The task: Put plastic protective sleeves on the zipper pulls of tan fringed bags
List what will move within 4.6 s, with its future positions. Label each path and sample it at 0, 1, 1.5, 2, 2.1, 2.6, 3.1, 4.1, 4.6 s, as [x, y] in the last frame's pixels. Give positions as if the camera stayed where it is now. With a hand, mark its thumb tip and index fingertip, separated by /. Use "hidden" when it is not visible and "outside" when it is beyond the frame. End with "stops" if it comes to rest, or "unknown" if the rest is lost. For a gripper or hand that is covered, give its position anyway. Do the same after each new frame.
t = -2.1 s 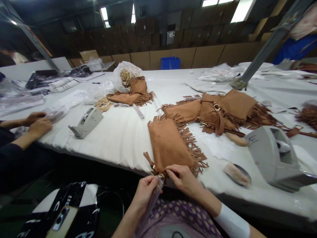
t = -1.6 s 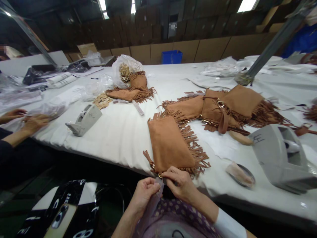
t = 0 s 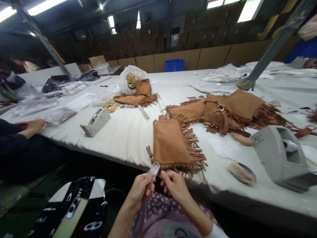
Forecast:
long clear plastic sleeve: [148, 190] [147, 190] [146, 193] [147, 192] [147, 193] [148, 191] [147, 192] [150, 188] [151, 181]
left hand: [155, 173]/[156, 181] [151, 178]/[154, 186] [151, 179]/[153, 187] [150, 181]/[154, 187] [152, 181]/[155, 188] [151, 181]/[153, 185] [148, 179]/[154, 185] [150, 179]/[152, 184] [152, 182]/[153, 181]
right hand: [160, 170]/[160, 181] [155, 169]/[153, 171] [152, 171]/[154, 175] [163, 162]/[164, 173] [157, 170]/[160, 183] [151, 168]/[156, 181] [151, 166]/[154, 179] [149, 174]/[152, 181] [150, 167]/[152, 179]

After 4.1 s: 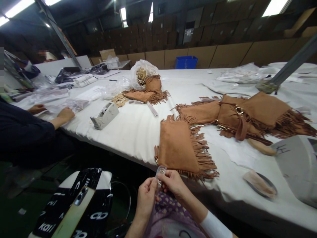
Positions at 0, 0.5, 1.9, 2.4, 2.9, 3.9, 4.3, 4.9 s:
long clear plastic sleeve: [157, 188] [159, 181] hidden hidden hidden [162, 180] [161, 179] [162, 185]
piece of clear tape: hidden hidden outside outside outside [162, 181] [160, 181] hidden
right hand: [157, 174]/[159, 182] [158, 166]/[160, 180] outside outside outside [162, 176]/[165, 188] [162, 177]/[165, 188] [166, 176]/[171, 188]

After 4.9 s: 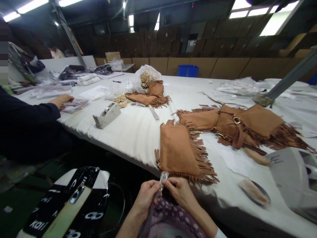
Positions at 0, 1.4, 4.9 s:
left hand: [161, 181]/[162, 189] [161, 203]/[154, 182] [193, 158]/[187, 163]
right hand: [165, 179]/[169, 191] [181, 173]/[180, 182] [262, 158]/[256, 158]

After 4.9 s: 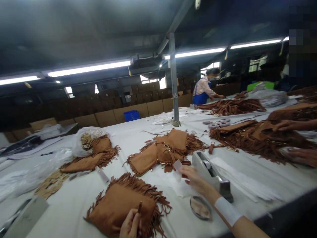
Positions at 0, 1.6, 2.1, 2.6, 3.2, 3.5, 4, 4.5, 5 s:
tan fringed bag: [125, 208] [118, 208] [116, 210] [117, 206] [117, 207] [116, 208] [116, 210] [116, 209] [116, 205]
short clear plastic sleeve: [178, 167] [142, 223] [145, 193] [133, 210] [135, 219] [141, 199] [142, 193] [138, 193] [136, 202]
left hand: [139, 211]/[140, 222] [136, 211]/[139, 215] [130, 212]/[136, 215] [131, 212]/[135, 215] [133, 209]/[136, 215] [130, 210]/[134, 215] [135, 214]/[139, 217] [134, 215]/[139, 218] [135, 229]/[133, 217]
right hand: [179, 170]/[179, 172] [146, 235]/[151, 233] [142, 202]/[143, 200] [134, 226]/[136, 227] [138, 233]/[135, 231] [140, 204]/[143, 210] [141, 194]/[143, 197] [137, 200]/[138, 199] [129, 219]/[134, 221]

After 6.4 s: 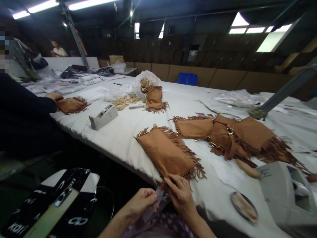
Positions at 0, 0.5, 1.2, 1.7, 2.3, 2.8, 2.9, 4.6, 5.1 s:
short clear plastic sleeve: [154, 204] [161, 209] [160, 200] [158, 203] [157, 197] [160, 190] [162, 190] hidden hidden
left hand: [158, 195]/[158, 201] [169, 191]/[169, 202] [167, 184]/[164, 189] [163, 185]/[163, 188] [163, 187]/[163, 201] [160, 188]/[163, 187] [160, 191]/[164, 187] unknown
right hand: [171, 185]/[165, 178] [171, 186]/[166, 180] [173, 189]/[167, 181] [165, 190]/[164, 203] [162, 187]/[163, 197] [161, 185]/[164, 195] [161, 185]/[164, 195] outside outside

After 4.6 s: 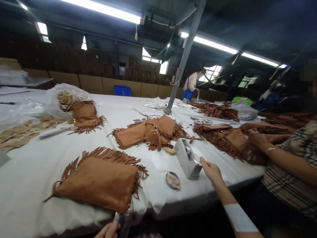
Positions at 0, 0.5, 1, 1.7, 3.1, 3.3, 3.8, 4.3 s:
short clear plastic sleeve: hidden hidden [115, 219] [110, 224] outside outside [107, 229] outside
piece of clear tape: [198, 159] [199, 159] [200, 174] [111, 219] hidden hidden hidden hidden
right hand: [200, 157]/[200, 164] [201, 159]/[200, 163] [201, 176]/[202, 181] [112, 216]/[116, 227] [114, 219]/[119, 228] [120, 215]/[123, 231] [107, 228]/[112, 208] [110, 215]/[112, 199]

